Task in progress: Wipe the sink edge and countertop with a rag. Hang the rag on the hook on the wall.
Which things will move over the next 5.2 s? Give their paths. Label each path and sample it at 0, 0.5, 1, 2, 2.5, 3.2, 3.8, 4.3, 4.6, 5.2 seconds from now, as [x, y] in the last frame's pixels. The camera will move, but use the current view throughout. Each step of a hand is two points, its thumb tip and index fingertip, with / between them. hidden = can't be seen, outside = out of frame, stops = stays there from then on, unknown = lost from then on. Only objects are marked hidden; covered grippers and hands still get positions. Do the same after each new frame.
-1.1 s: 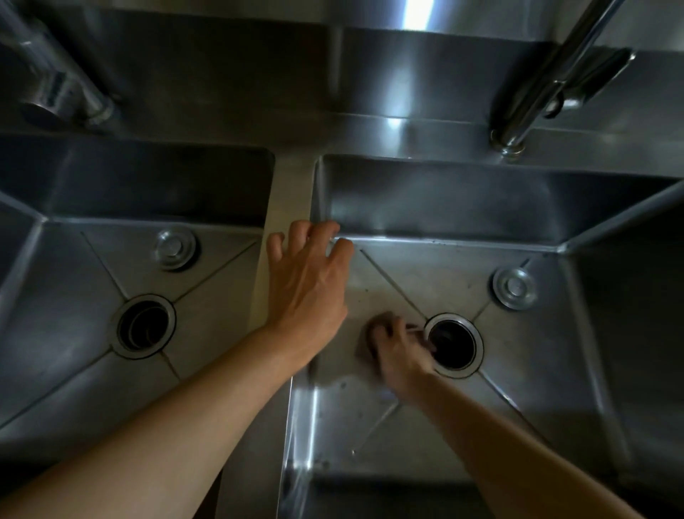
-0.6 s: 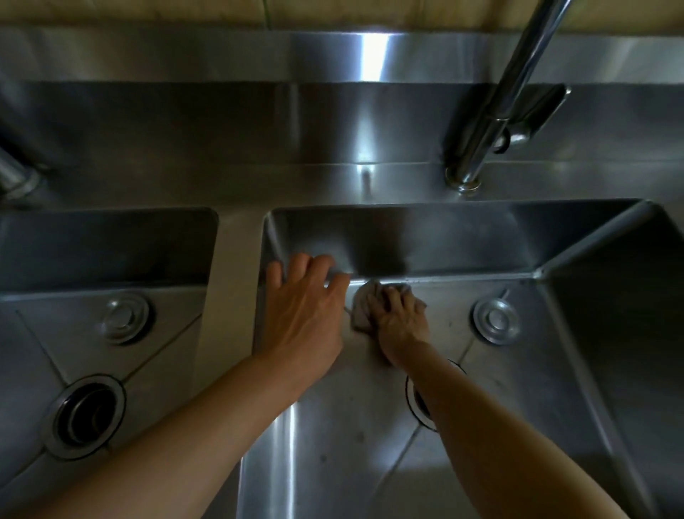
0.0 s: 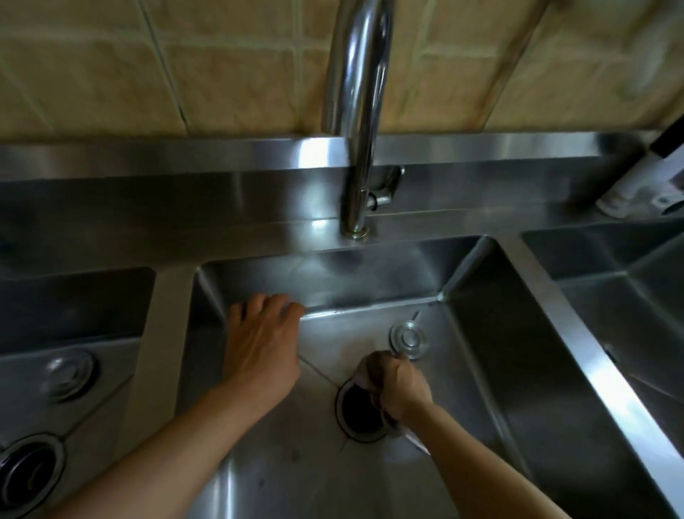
gray-brown rag: [379, 385] [474, 402] [533, 476] [682, 442] [509, 499] hidden hidden hidden hidden hidden
left hand: [278, 365]/[294, 327] [305, 342]/[313, 302] [284, 404]/[294, 344] [533, 447]/[503, 352] outside unknown
right hand: [380, 386]/[374, 367] [469, 384]/[462, 349] [527, 451]/[510, 389] outside/[653, 384] [546, 428]/[494, 445] unknown

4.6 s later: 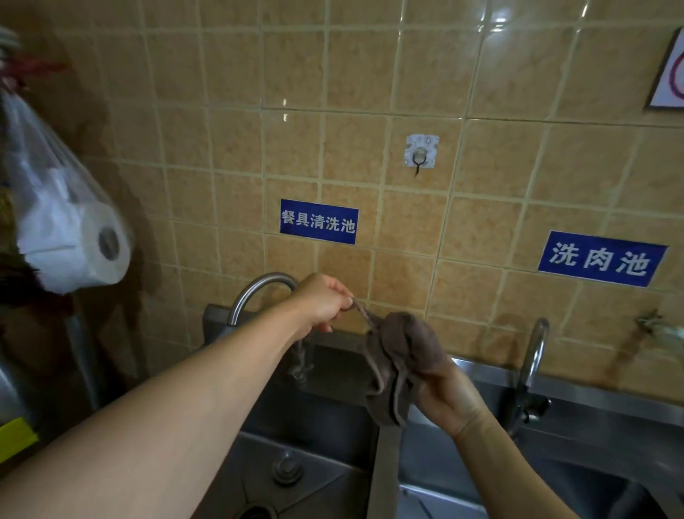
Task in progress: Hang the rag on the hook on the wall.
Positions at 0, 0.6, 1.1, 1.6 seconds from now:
gray-brown rag: [400, 362] [365, 311] [381, 297] [413, 261]
left hand: [350, 297]/[355, 299] [381, 216]/[378, 217] [378, 192]/[380, 191] [414, 165]/[414, 162]
right hand: [403, 346]/[386, 337] [396, 324]/[403, 303] [408, 285]/[409, 290] [438, 246]/[435, 253]

